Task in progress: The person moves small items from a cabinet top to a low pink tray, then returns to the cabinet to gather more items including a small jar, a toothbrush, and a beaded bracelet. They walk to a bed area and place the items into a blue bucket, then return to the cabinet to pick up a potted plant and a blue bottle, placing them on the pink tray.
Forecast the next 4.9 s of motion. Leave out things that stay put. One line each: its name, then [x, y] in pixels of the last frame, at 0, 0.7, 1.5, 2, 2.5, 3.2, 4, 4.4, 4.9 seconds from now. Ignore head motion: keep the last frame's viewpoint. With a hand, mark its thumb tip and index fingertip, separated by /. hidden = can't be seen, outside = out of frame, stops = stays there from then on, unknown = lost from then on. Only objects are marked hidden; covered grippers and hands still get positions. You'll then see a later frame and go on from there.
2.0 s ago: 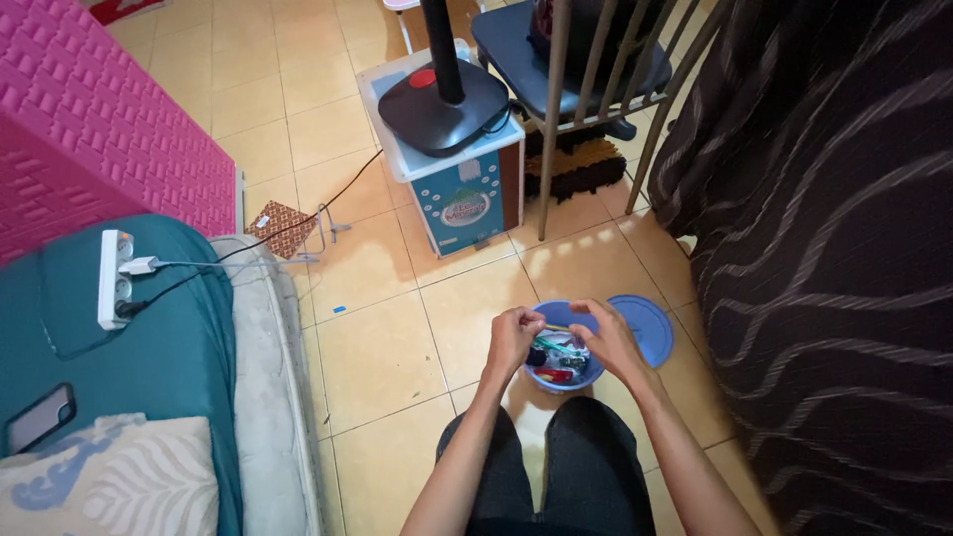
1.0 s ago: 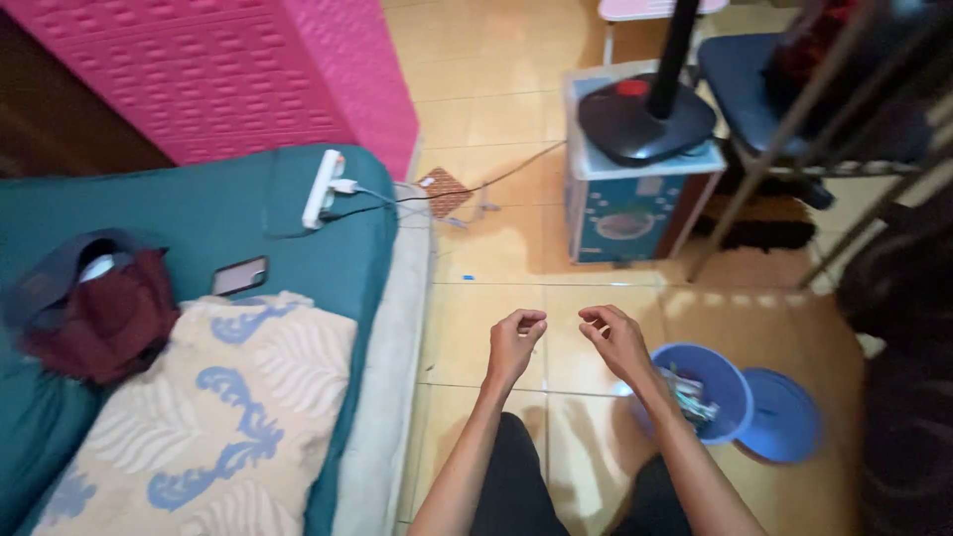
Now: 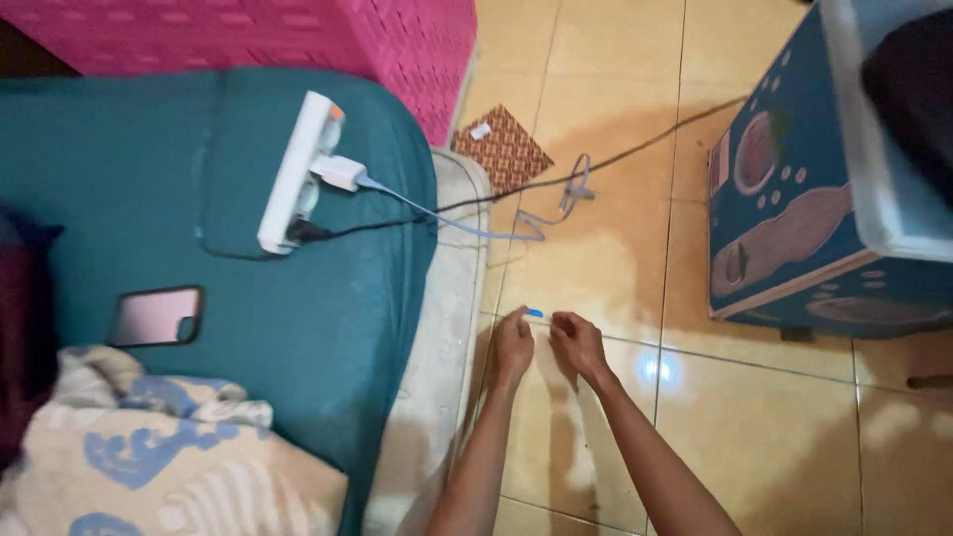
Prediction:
small blue plastic piece: [533, 313] [572, 326] outside hidden hidden hidden hidden hidden hidden
left hand: [523, 321]/[526, 306] [562, 333]/[560, 312] outside outside outside unknown
right hand: [553, 329]/[553, 315] [569, 329]/[571, 315] outside outside outside unknown

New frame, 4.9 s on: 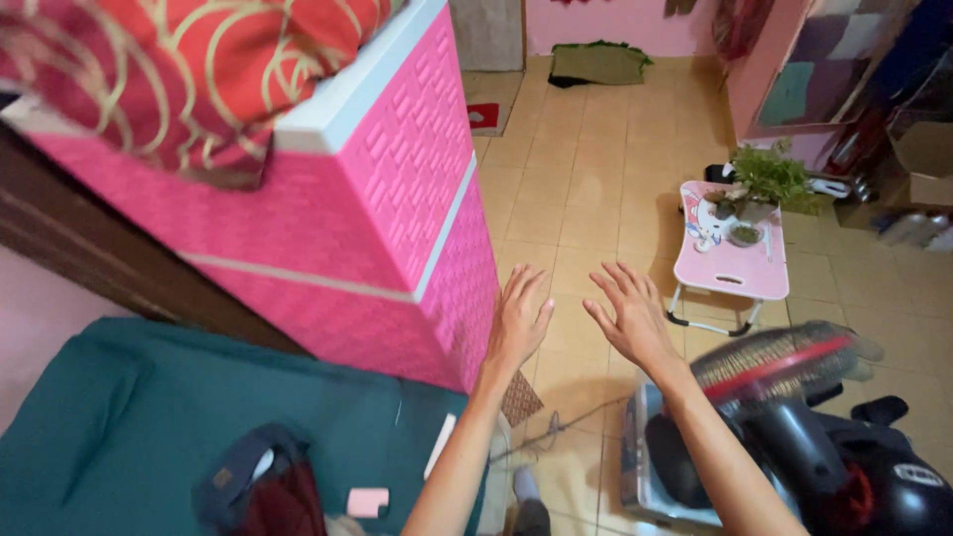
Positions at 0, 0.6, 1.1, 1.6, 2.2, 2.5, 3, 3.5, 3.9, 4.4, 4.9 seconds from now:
left hand: [550, 302]/[547, 272] [559, 183]/[553, 167] [571, 97]/[566, 87] [555, 48]/[547, 40] [470, 10]/[462, 5] outside outside [279, 2]/[264, 1] [218, 22]/[202, 22] [118, 35]/[101, 37] [31, 44]/[15, 50]
right hand: [585, 303]/[592, 278] [578, 184]/[585, 167] [591, 98]/[593, 89] [576, 55]/[576, 46] [489, 11]/[486, 3] [435, 6]/outside outside [287, 10]/[274, 3] [228, 24]/[214, 20] [130, 41]/[116, 42] [49, 63]/[34, 63]

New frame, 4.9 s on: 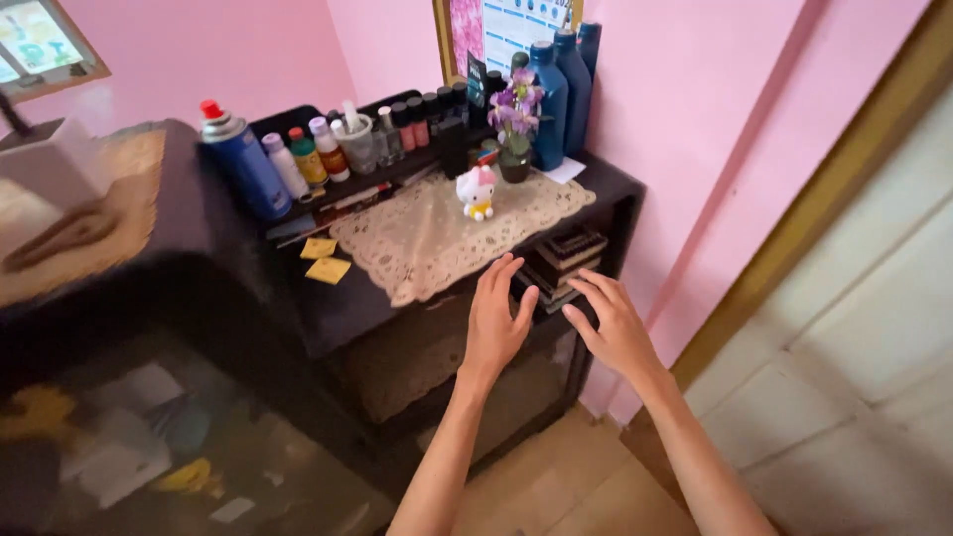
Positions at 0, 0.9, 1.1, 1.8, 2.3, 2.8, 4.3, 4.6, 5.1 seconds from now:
white and pink Hello Kitty figurine: [476, 192] [481, 188] [478, 192] [407, 204] [386, 239] [398, 236] [387, 216] stops
purple flowers in a small black pot: [515, 125] [518, 124] [517, 124] [464, 131] [411, 157] [408, 166] [390, 147] [392, 148] [399, 149]
left hand: [533, 286]/[522, 259] [500, 182]/[478, 159] [495, 192]/[473, 165] [435, 201]/[400, 182] [408, 226]/[391, 200] [446, 228]/[401, 213] [420, 198]/[391, 197] [422, 198]/[394, 199] [424, 197]/[387, 183]
right hand: [565, 308]/[569, 283] [523, 170]/[531, 153] [521, 170]/[528, 154] [478, 183]/[486, 168] [434, 210]/[442, 191] [436, 218]/[439, 196] [448, 166]/[467, 140] [459, 176]/[457, 148] [454, 172]/[462, 157]

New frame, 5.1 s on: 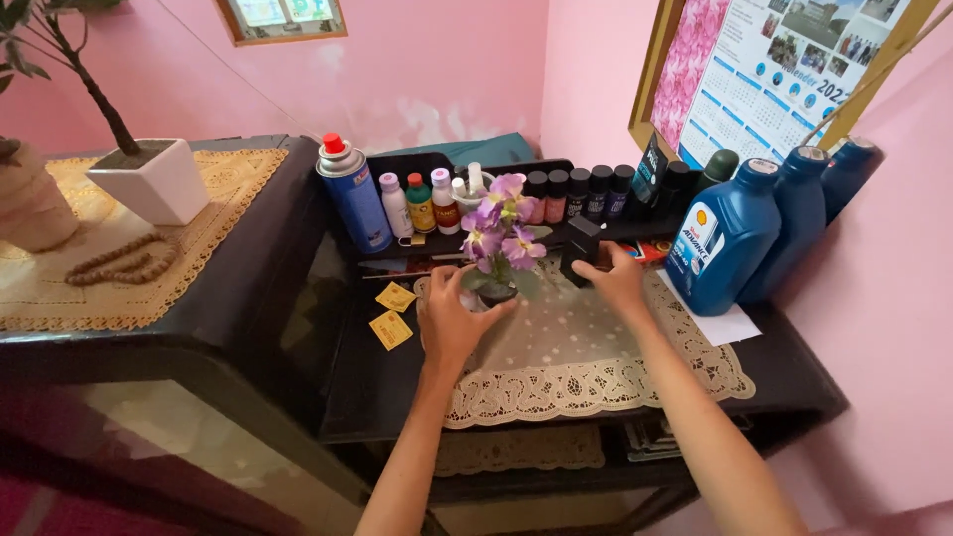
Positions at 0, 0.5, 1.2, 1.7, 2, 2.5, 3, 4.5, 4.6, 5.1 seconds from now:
white and pink Hello Kitty figurine: [469, 299] [469, 298] [467, 296] [471, 298] [466, 296] [529, 295] [526, 298] outside outside outside
purple flowers in a small black pot: [500, 238] [491, 237] [494, 238] [497, 241] [491, 235] [569, 232] [565, 233] outside outside hidden
small black box: [581, 250] [584, 235] [569, 200] [570, 199] [570, 199] hidden hidden hidden hidden hidden
blue Shell oil bottle: [724, 240] [724, 240] [724, 240] [724, 240] [724, 240] [724, 240] [712, 241] outside outside outside
left hand: [507, 302]/[473, 270] [507, 298]/[470, 267] [501, 301]/[469, 265] [499, 302]/[470, 262] [502, 304]/[473, 267] [579, 298]/[539, 275] [573, 304]/[532, 286] outside outside outside
right hand: [569, 267]/[589, 250] [584, 246]/[603, 221] [570, 212]/[586, 193] [573, 221]/[591, 208] [598, 232]/[613, 225] [715, 259]/[770, 248] [694, 265]/[746, 251] outside outside outside

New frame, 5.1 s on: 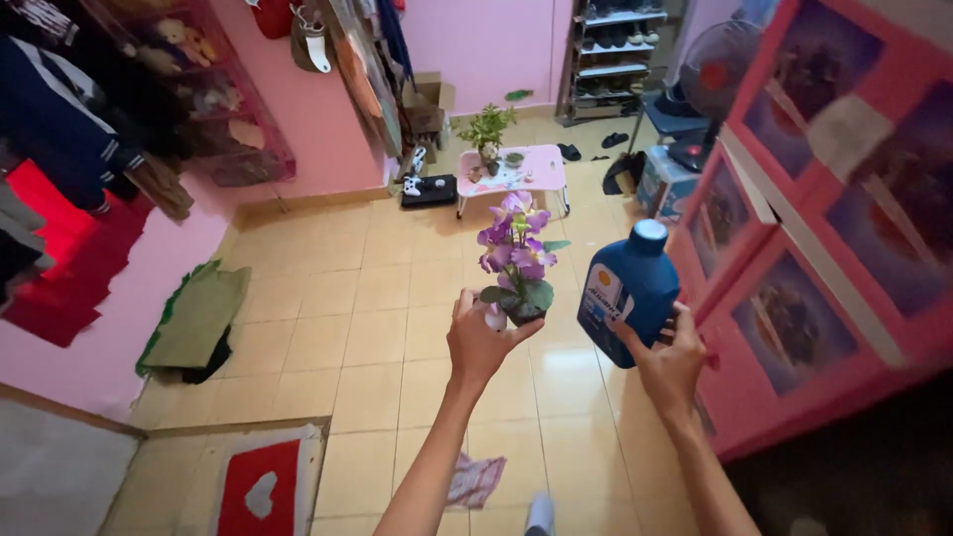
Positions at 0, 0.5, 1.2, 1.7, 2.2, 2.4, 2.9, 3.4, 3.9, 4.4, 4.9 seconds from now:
white and pink Hello Kitty figurine: [494, 317] [481, 191] [500, 95] [509, 109] [511, 171] [511, 174] [510, 170] [515, 167] [518, 160] [502, 169] [489, 175]
purple flowers in a small black pot: [518, 259] [495, 147] [513, 65] [515, 84] [515, 152] [515, 156] [513, 152] [518, 151] [521, 144] [515, 151] [508, 154]
blue Shell oil bottle: [628, 295] [584, 169] [571, 80] [569, 93] [560, 148] [559, 150] [553, 140] [548, 135] stops
left hand: [542, 325]/[505, 305] [514, 199]/[492, 187] [523, 99]/[507, 99] [524, 112]/[503, 106] [523, 172]/[509, 167] [523, 174]/[510, 170] [520, 168]/[505, 166] [523, 167]/[509, 161] [526, 159]/[514, 156] [506, 174]/[501, 164] [495, 180]/[484, 171]
right hand: [613, 322]/[662, 305] [573, 187]/[605, 177] [566, 90]/[588, 84] [565, 100]/[581, 97] [555, 155]/[568, 151] [555, 157]/[568, 153] [554, 145]/[560, 139] [549, 140]/[554, 132] [528, 162]/[527, 152] [510, 169]/[512, 167] [504, 170]/[510, 165]

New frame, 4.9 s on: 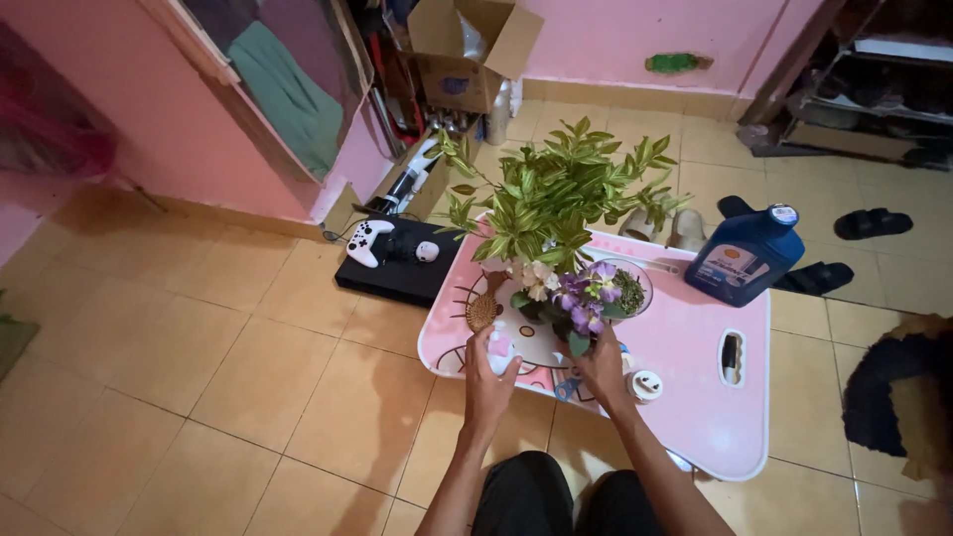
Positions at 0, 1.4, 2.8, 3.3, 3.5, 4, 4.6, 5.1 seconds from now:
white and pink Hello Kitty figurine: [500, 350] [519, 362] hidden hidden hidden hidden hidden hidden
left hand: [518, 362]/[492, 325] [602, 420]/[603, 384] unknown
right hand: [559, 341]/[587, 318] [642, 424]/[663, 388] unknown

